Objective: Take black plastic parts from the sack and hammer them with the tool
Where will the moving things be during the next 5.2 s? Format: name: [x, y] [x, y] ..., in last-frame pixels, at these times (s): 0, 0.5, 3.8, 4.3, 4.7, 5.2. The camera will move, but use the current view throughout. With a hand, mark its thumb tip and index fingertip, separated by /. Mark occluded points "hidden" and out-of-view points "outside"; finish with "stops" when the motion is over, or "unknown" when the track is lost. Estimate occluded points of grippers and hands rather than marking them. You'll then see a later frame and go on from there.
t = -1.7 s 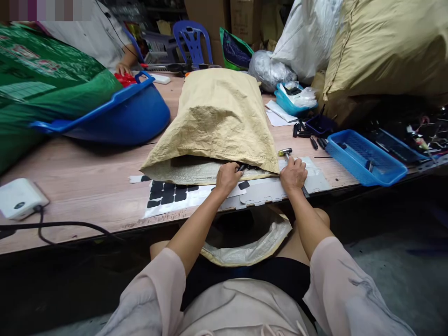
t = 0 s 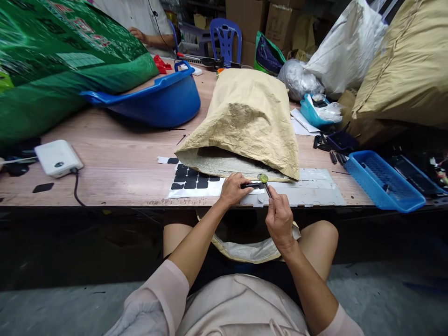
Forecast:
small hammer with yellow tip: [266, 185] [317, 161] [302, 168] stops
right hand: [271, 200]/[266, 187] [319, 173]/[320, 162] [304, 177]/[305, 168] [304, 175]/[305, 167] stops

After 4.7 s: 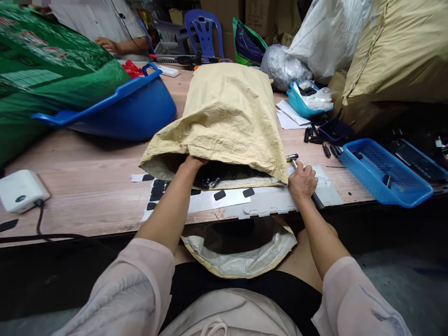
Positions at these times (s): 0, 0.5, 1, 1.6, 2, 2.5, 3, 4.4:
small hammer with yellow tip: [294, 162] [295, 163] [295, 161] [295, 162] [295, 161] [294, 162] [303, 158] [302, 165]
black plastic part: hidden hidden [200, 183] [200, 183] [200, 183] [206, 191] [238, 199] [240, 195]
right hand: [297, 171]/[297, 164] [297, 171]/[298, 163] [298, 170]/[298, 162] [298, 170]/[298, 163] [297, 170]/[298, 163] [297, 171]/[297, 163] [306, 169]/[306, 162] [302, 181]/[303, 168]

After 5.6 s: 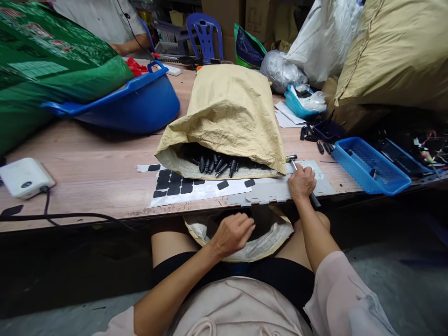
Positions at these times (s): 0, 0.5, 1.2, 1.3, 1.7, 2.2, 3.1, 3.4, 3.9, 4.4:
small hammer with yellow tip: [293, 163] [293, 163] [285, 166] [262, 179] [244, 187] [255, 183] [251, 186] [253, 177] [256, 182] [266, 178]
black plastic part: hidden [231, 166] [241, 185] stops
left hand: [249, 221]/[250, 220] [233, 169]/[231, 169] [244, 188]/[242, 185] [244, 188]/[242, 185] [245, 189]/[240, 186] [244, 188]/[241, 185] [243, 188]/[242, 184] [244, 189]/[243, 185] [243, 189]/[242, 184] [238, 184]/[243, 184]
right hand: [296, 171]/[296, 164] [296, 171]/[295, 165] [286, 180]/[284, 167] [269, 190]/[265, 177] [254, 198]/[246, 186] [264, 193]/[257, 181] [257, 197]/[250, 186] [257, 193]/[251, 180] [262, 195]/[255, 183] [270, 190]/[266, 180]

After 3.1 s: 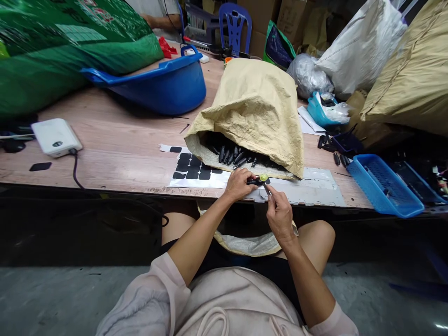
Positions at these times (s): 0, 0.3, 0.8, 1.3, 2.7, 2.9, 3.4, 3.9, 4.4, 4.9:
small hammer with yellow tip: [265, 185] [272, 176] [272, 181] [281, 180] [269, 185] [273, 181] [261, 186] [279, 178] [307, 167] [305, 165]
right hand: [270, 196]/[265, 184] [273, 192]/[269, 179] [276, 195]/[271, 182] [284, 192]/[281, 181] [275, 198]/[269, 186] [277, 194]/[272, 181] [271, 198]/[264, 186] [284, 191]/[280, 178] [309, 174]/[308, 167] [306, 172]/[304, 167]

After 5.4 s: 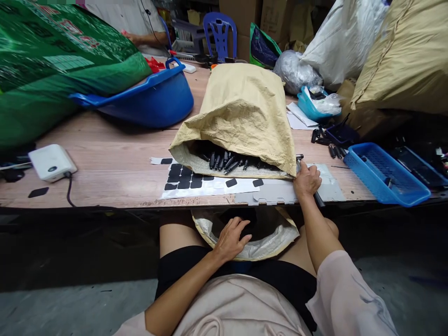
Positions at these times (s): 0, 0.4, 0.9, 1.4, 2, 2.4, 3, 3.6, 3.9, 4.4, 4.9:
small hammer with yellow tip: [300, 162] [299, 162] [299, 162] [300, 162] [257, 186] [254, 183] [309, 160] [302, 162] stops
black plastic part: hidden [232, 168] [238, 171] [246, 185] [246, 184] [246, 185] [248, 187] [249, 183] [259, 228] hidden hidden
left hand: [249, 235]/[253, 227] [234, 171]/[233, 169] [236, 176]/[235, 173] [246, 188]/[246, 184] [248, 188]/[247, 184] [248, 189]/[248, 185] [249, 190]/[247, 186] [251, 188]/[248, 188] [260, 232]/[257, 229] [234, 183]/[236, 184] [214, 164]/[212, 165]
right hand: [300, 170]/[300, 163] [300, 170]/[299, 163] [300, 170]/[300, 163] [304, 169]/[303, 163] [264, 196]/[256, 183] [262, 196]/[255, 183] [308, 173]/[311, 163] [303, 168]/[302, 165] stops

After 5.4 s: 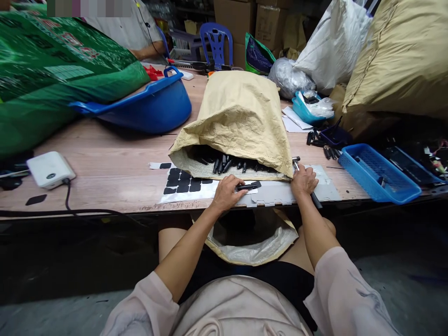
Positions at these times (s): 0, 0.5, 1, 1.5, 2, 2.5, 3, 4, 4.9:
small hammer with yellow tip: [297, 164] [279, 176] [248, 189] [279, 174] [300, 164] [298, 163] [297, 164] [296, 164] [277, 173]
black plastic part: [246, 187] [246, 189] [242, 188] [247, 188] [248, 190] [257, 236] hidden hidden hidden
black plastic part: hidden hidden hidden hidden hidden hidden [218, 167] [244, 186] [245, 187]
left hand: [244, 190]/[244, 187] [245, 191]/[245, 188] [246, 191]/[246, 188] [245, 193]/[245, 188] [247, 192]/[247, 189] [254, 237]/[254, 231] [219, 171]/[221, 167] [243, 190]/[245, 181] [245, 189]/[246, 187]
right hand: [296, 171]/[297, 167] [281, 185]/[278, 173] [256, 198]/[249, 186] [281, 183]/[279, 170] [301, 169]/[301, 164] [299, 168]/[299, 166] [298, 168]/[298, 166] [298, 168]/[297, 166] [280, 179]/[276, 168]

